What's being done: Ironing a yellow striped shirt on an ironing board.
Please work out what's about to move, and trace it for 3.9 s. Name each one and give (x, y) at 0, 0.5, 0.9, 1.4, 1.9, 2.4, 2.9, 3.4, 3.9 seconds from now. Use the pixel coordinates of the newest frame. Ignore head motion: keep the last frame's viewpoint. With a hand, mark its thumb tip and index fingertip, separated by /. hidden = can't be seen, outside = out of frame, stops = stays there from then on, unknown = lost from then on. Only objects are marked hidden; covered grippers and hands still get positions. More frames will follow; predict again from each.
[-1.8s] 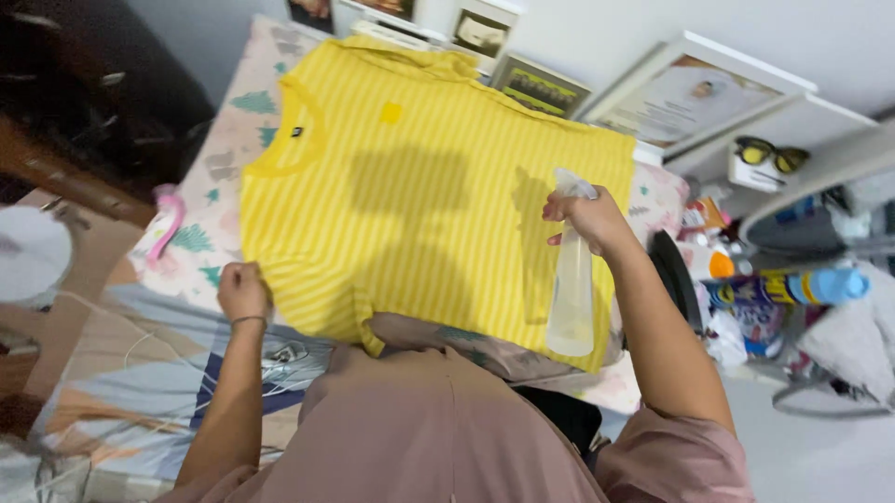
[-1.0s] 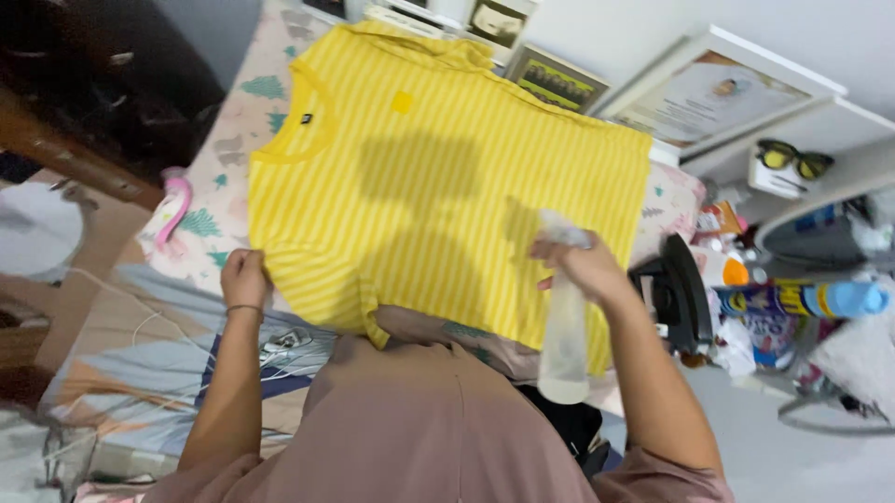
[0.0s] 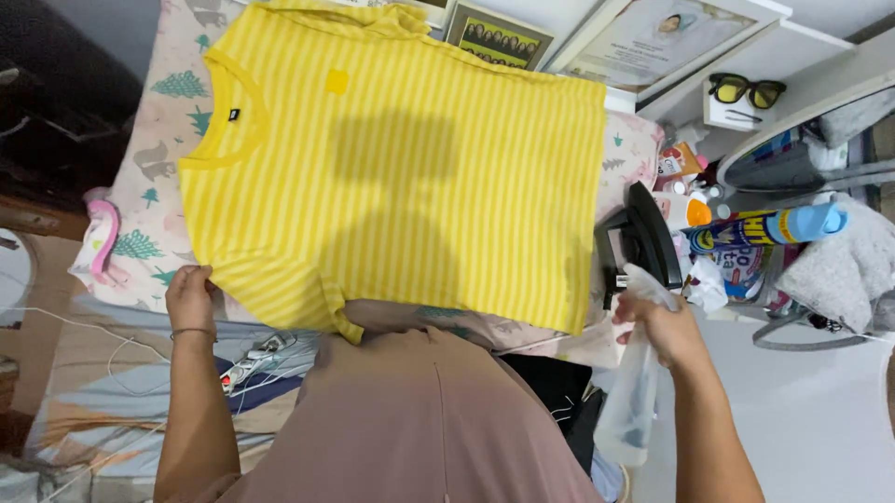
translucent spray bottle: (635, 374) (519, 313) (557, 323) (605, 356) (648, 411) (663, 465) (654, 441) (597, 378) (462, 294)
left hand: (205, 267)/(207, 274) (200, 282)/(205, 288) (196, 283)/(201, 290) (196, 278)/(199, 284) (197, 273)/(199, 279) (193, 273)/(193, 276) (196, 273)/(196, 276) (188, 277)/(188, 280) (195, 283)/(203, 292)
right hand: (625, 308)/(616, 300) (441, 296)/(421, 286) (462, 313)/(443, 306) (542, 329)/(523, 318) (603, 358)/(587, 348) (631, 390)/(613, 382) (643, 375)/(627, 365) (550, 347)/(531, 338) (331, 316)/(326, 312)

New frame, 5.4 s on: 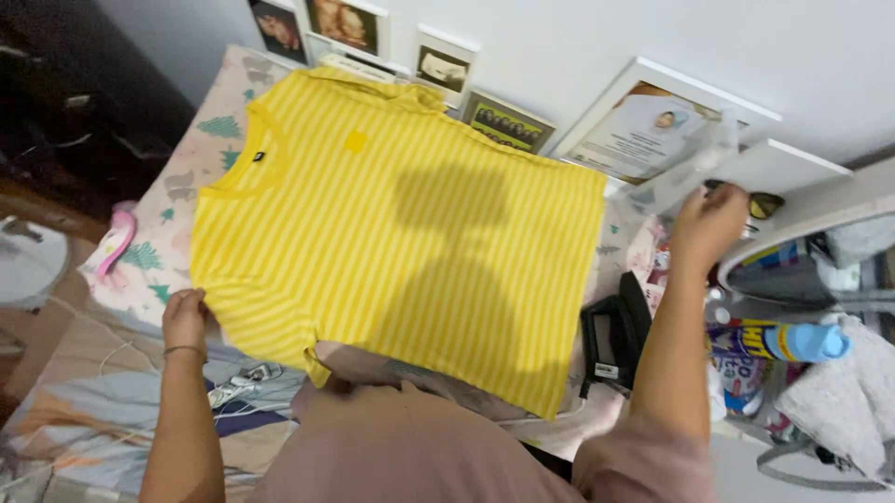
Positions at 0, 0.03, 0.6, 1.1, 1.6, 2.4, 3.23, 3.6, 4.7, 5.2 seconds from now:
black clothes iron: (615, 335) (615, 335) (646, 327) (425, 292) (203, 219) (191, 240) (177, 260) (180, 261) (208, 203) (210, 212)
left hand: (200, 285)/(201, 290) (198, 287)/(199, 291) (183, 267)/(190, 274) (199, 257)/(207, 275) (195, 268)/(201, 284) (198, 287)/(205, 298) (200, 297)/(205, 301) stops
right hand: (698, 194)/(711, 198) (669, 221)/(679, 223) (625, 333)/(640, 334) (430, 284)/(445, 279) (172, 211)/(202, 186) (159, 237)/(192, 213) (156, 265)/(177, 237) (157, 262)/(181, 234) (172, 191)/(207, 171) (180, 206)/(210, 182)

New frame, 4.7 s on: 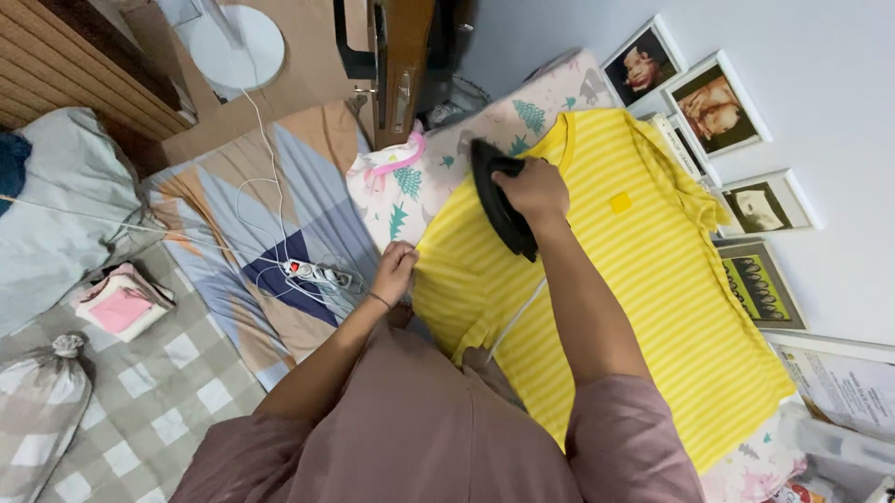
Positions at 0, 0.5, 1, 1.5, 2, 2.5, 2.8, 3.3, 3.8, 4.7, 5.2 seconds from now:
black clothes iron: (503, 200) (498, 207) (520, 289) (451, 243) (473, 205) (523, 213) (502, 192) (549, 161) (541, 156) (569, 135) (575, 131)
left hand: (415, 253)/(413, 258) (416, 252)/(413, 256) (423, 241)/(416, 253) (408, 239)/(410, 246) (408, 242)/(408, 246) (425, 205)/(419, 199) (459, 150)/(455, 142) (488, 153)/(479, 149) (485, 154)/(478, 145) (484, 152)/(481, 138) (483, 152)/(477, 148)
right hand: (493, 174)/(521, 172) (486, 188)/(515, 181) (506, 279)/(534, 276) (441, 236)/(466, 227) (463, 183)/(490, 178) (516, 192)/(545, 200) (496, 168)/(521, 174) (547, 139)/(571, 144) (535, 133)/(562, 137) (568, 108)/(594, 114) (575, 105)/(600, 108)

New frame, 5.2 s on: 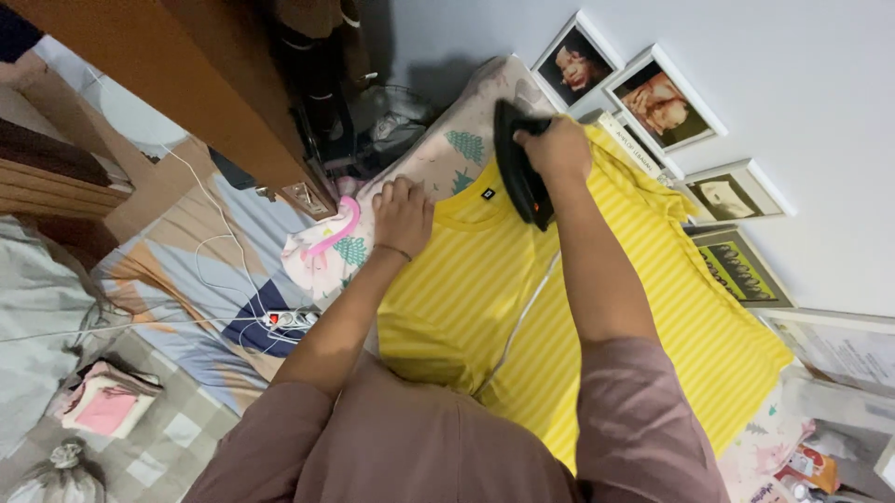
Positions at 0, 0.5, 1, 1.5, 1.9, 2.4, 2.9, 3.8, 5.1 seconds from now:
black clothes iron: (523, 162) (520, 163) (500, 189) (504, 174) (479, 197) (477, 221) (453, 253) (435, 313) (459, 273)
left hand: (431, 203)/(424, 198) (433, 207)/(424, 199) (432, 203)/(425, 193) (434, 204)/(425, 196) (430, 206)/(421, 196) (409, 231)/(401, 219) (391, 309)/(387, 308) (387, 327)/(388, 330) (387, 327)/(394, 332)
right hand: (517, 137)/(544, 131) (514, 137)/(547, 138) (489, 170)/(516, 162) (493, 148)/(518, 140) (473, 178)/(501, 175) (465, 210)/(492, 202) (440, 251)/(466, 234) (420, 320)/(446, 302) (449, 261)/(478, 251)

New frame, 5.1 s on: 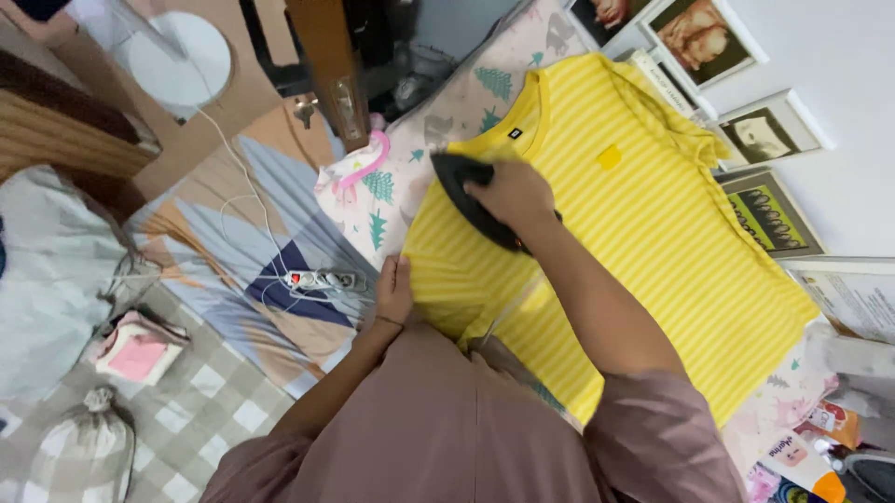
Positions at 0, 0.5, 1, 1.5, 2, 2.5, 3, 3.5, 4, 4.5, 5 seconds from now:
black clothes iron: (477, 200) (478, 218) (579, 249) (576, 206) (560, 105) (547, 108) (533, 116) (525, 101) (486, 109) (481, 113) (491, 86)
left hand: (404, 260)/(411, 267) (406, 268)/(407, 275) (436, 292)/(429, 286) (460, 188)/(446, 168) (460, 154)/(448, 154) (463, 146)/(448, 153) (459, 145)/(449, 151) stops
right hand: (467, 185)/(497, 178) (466, 210)/(492, 201) (573, 232)/(603, 240) (577, 176)/(600, 192) (561, 72)/(590, 74) (544, 82)/(568, 81) (530, 92)/(556, 87) (522, 70)/(549, 70) (478, 83)/(504, 81) (476, 88)/(503, 88) (486, 73)/(510, 62)

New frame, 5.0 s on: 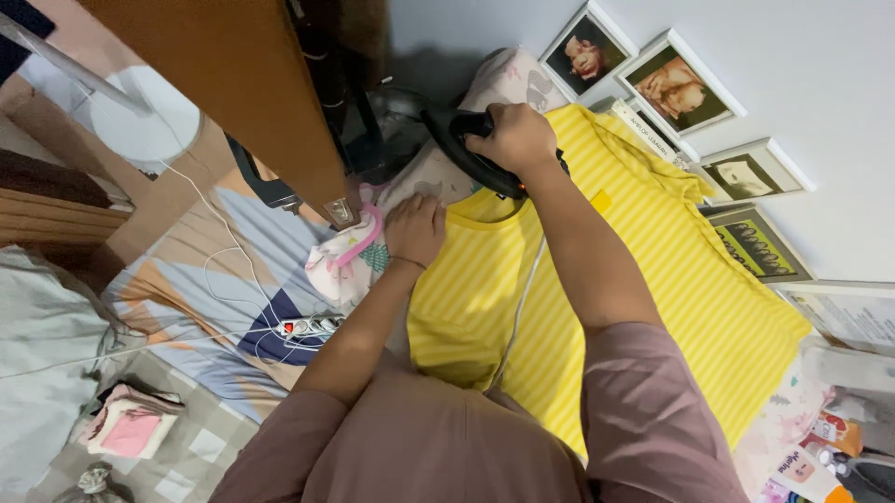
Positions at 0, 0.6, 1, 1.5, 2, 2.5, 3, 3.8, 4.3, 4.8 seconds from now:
black clothes iron: (475, 151) (637, 170) (581, 179) (576, 173) (655, 157) (716, 267) (623, 212) (601, 177) (615, 204) (584, 223)
left hand: (442, 205)/(436, 210) (479, 170)/(470, 154) (519, 123)/(516, 123) (556, 141)/(551, 98) (541, 137)/(530, 104) (597, 109)/(588, 98) (575, 91)/(563, 86) (536, 120)/(522, 120) (539, 123)/(523, 122) (546, 130)/(545, 104)
right hand: (469, 140)/(492, 127) (658, 141)/(657, 157) (577, 152)/(602, 160) (567, 140)/(593, 139) (674, 129)/(681, 149) (739, 252)/(745, 270) (620, 195)/(642, 200) (598, 152)/(614, 141) (615, 186)/(641, 179) (592, 194)/(608, 206)

